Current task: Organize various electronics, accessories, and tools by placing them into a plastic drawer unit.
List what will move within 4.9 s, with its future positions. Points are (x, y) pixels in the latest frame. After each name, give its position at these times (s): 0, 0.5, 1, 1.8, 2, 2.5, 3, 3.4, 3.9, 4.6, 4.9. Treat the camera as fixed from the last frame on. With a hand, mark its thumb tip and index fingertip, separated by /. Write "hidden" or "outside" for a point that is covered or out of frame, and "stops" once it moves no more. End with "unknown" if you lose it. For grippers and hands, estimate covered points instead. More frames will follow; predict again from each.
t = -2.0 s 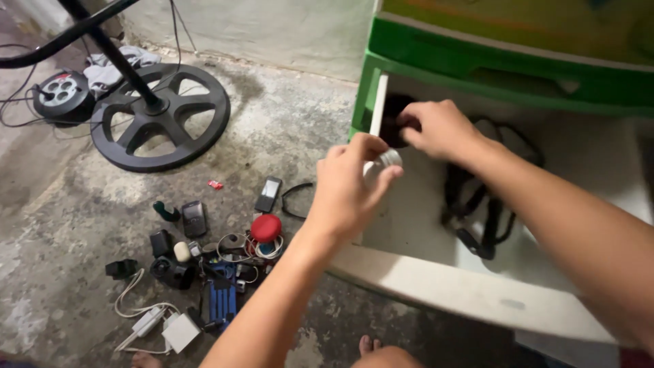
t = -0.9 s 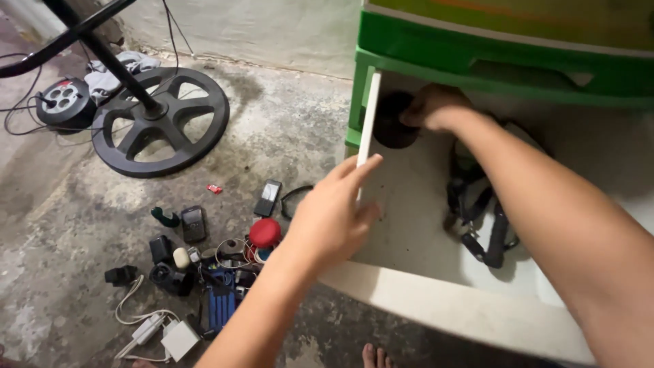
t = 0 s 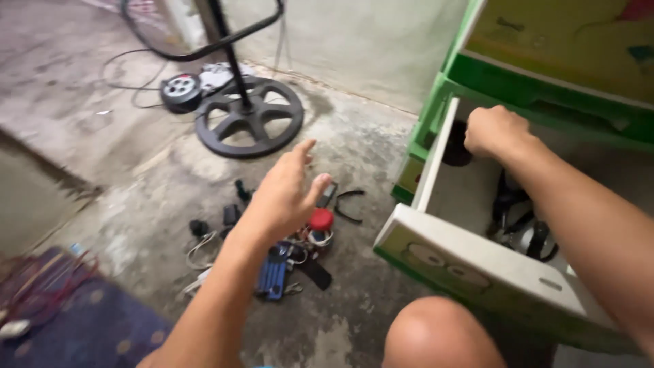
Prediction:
thin silver chain: hidden hidden hidden hidden hidden hidden (244, 235) (236, 235) (325, 216) (318, 248) (316, 230)
left hand: (329, 179)/(311, 139) (180, 264)/(163, 231) (189, 258)/(175, 235) (211, 271)/(196, 256) (207, 271)/(194, 254) (206, 267)/(194, 253) (219, 251)/(210, 230) (243, 252)/(247, 230) (278, 246)/(276, 238) (310, 258)/(312, 251) (311, 240)/(314, 231)
right hand: (473, 139)/(476, 134) (275, 159)/(281, 155) (264, 199)/(271, 196) (261, 234)/(262, 231) (262, 236)/(261, 233) (262, 234)/(263, 235) (248, 230)/(247, 229) (234, 233)/(234, 231) (369, 190)/(368, 188) (314, 264)/(312, 245) (316, 244)/(314, 238)

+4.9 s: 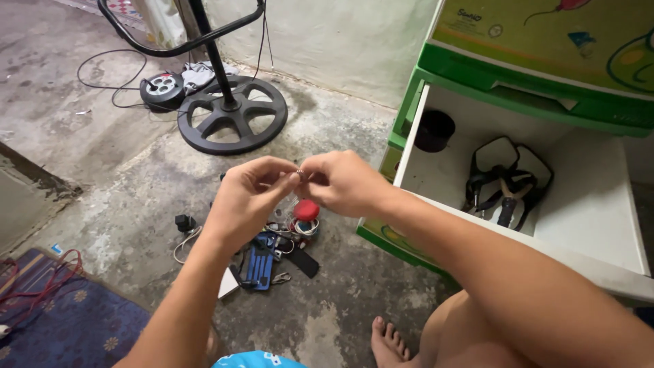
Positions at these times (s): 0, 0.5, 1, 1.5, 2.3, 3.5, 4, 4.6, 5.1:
thin silver chain: (300, 175) (311, 160) (298, 167) (311, 173) (452, 134) hidden hidden hidden hidden
left hand: (296, 182)/(299, 176) (312, 186)/(313, 169) (296, 174)/(291, 167) (310, 179)/(309, 175) (401, 158)/(399, 148) (279, 185)/(276, 175) (195, 264)/(194, 251) (221, 266)/(219, 255) (213, 269)/(211, 262)
right hand: (301, 187)/(299, 184) (312, 162)/(308, 164) (324, 172)/(325, 162) (311, 186)/(305, 178) (460, 122)/(458, 127) (383, 116)/(374, 103) (253, 199)/(252, 199) (288, 276)/(289, 273) (293, 277)/(296, 276)

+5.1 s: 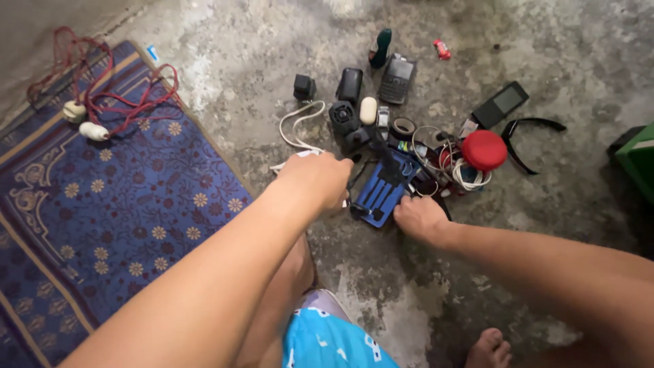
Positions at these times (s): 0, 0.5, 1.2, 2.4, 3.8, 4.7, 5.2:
left hand: (338, 195)/(336, 180) (354, 198)/(352, 179) (358, 189)/(355, 171) outside outside (476, 248)/(475, 209) (312, 211)/(313, 196)
right hand: (406, 217)/(409, 217) (406, 218)/(406, 214) (401, 218)/(405, 214) outside outside outside (410, 187)/(413, 183)

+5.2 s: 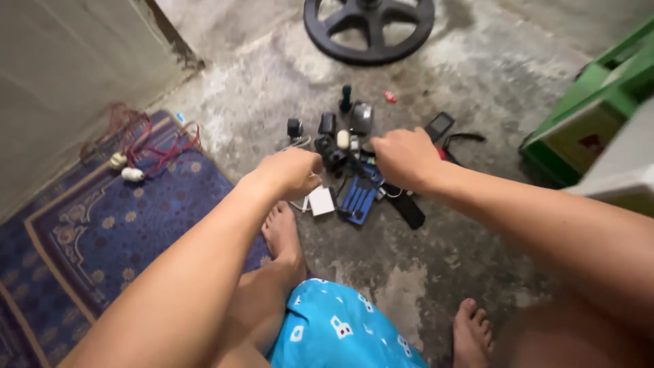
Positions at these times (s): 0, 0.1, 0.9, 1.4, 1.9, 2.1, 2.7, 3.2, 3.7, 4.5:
white Vivo wall charger: (321, 201) (321, 201) (323, 198) (330, 169) (467, 137) (572, 159) outside (645, 166) (625, 169) hidden
left hand: (318, 179)/(317, 172) (316, 186)/(313, 179) (306, 182)/(306, 175) (293, 159)/(299, 147) (449, 142)/(450, 124) (549, 156)/(538, 143) outside outside outside (329, 176)/(323, 154)
right hand: (384, 156)/(386, 155) (381, 166)/(382, 165) (333, 204)/(326, 195) (342, 178)/(336, 160) (513, 106)/(463, 143) outside/(562, 166) outside outside (644, 158)/(644, 156) (497, 104)/(492, 87)

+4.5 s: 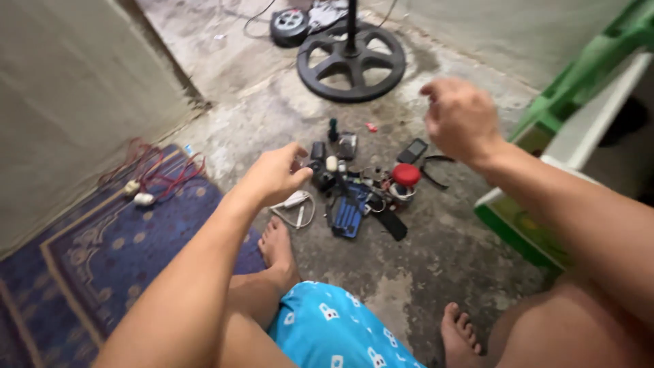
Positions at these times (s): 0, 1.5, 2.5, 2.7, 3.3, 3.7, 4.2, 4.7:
black plastic mount: (325, 181) (320, 172) (553, 156) (603, 163) outside outside (652, 157) (625, 154)
left hand: (308, 173)/(303, 156) (283, 184)/(279, 178) (524, 170)/(525, 150) (571, 174)/(567, 150) (615, 166)/(619, 135) (614, 165)/(644, 136) (610, 168)/(634, 142) (619, 161)/(637, 137)
right hand: (434, 104)/(429, 91) (326, 168)/(328, 162) (574, 164)/(562, 139) (623, 177)/(610, 162) outside outside outside (635, 167)/outside

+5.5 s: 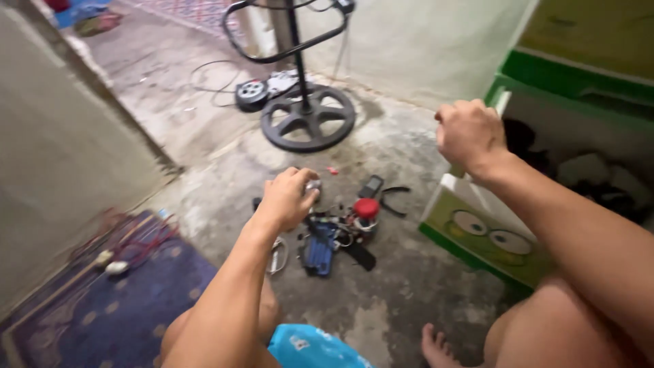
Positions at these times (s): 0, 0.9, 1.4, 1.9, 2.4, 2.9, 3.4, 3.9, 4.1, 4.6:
small clear bottle with dark cap: hidden hidden hidden (314, 197) (364, 158) (539, 158) (533, 171) (518, 179) (518, 179) hidden
left hand: (317, 192)/(317, 177) (269, 225)/(271, 219) (268, 224)/(269, 220) (274, 207)/(273, 202) (353, 180)/(347, 155) (479, 183)/(485, 171) (497, 181)/(502, 165) (500, 172)/(504, 160) (475, 169)/(479, 152) (320, 206)/(319, 187)
right hand: (442, 127)/(441, 121) (330, 181)/(331, 179) (340, 206)/(337, 203) (323, 200)/(318, 192) (363, 162)/(364, 142) (534, 162)/(540, 146) (527, 184)/(525, 171) (533, 178)/(534, 167) (543, 172)/(554, 157) (413, 146)/(411, 140)

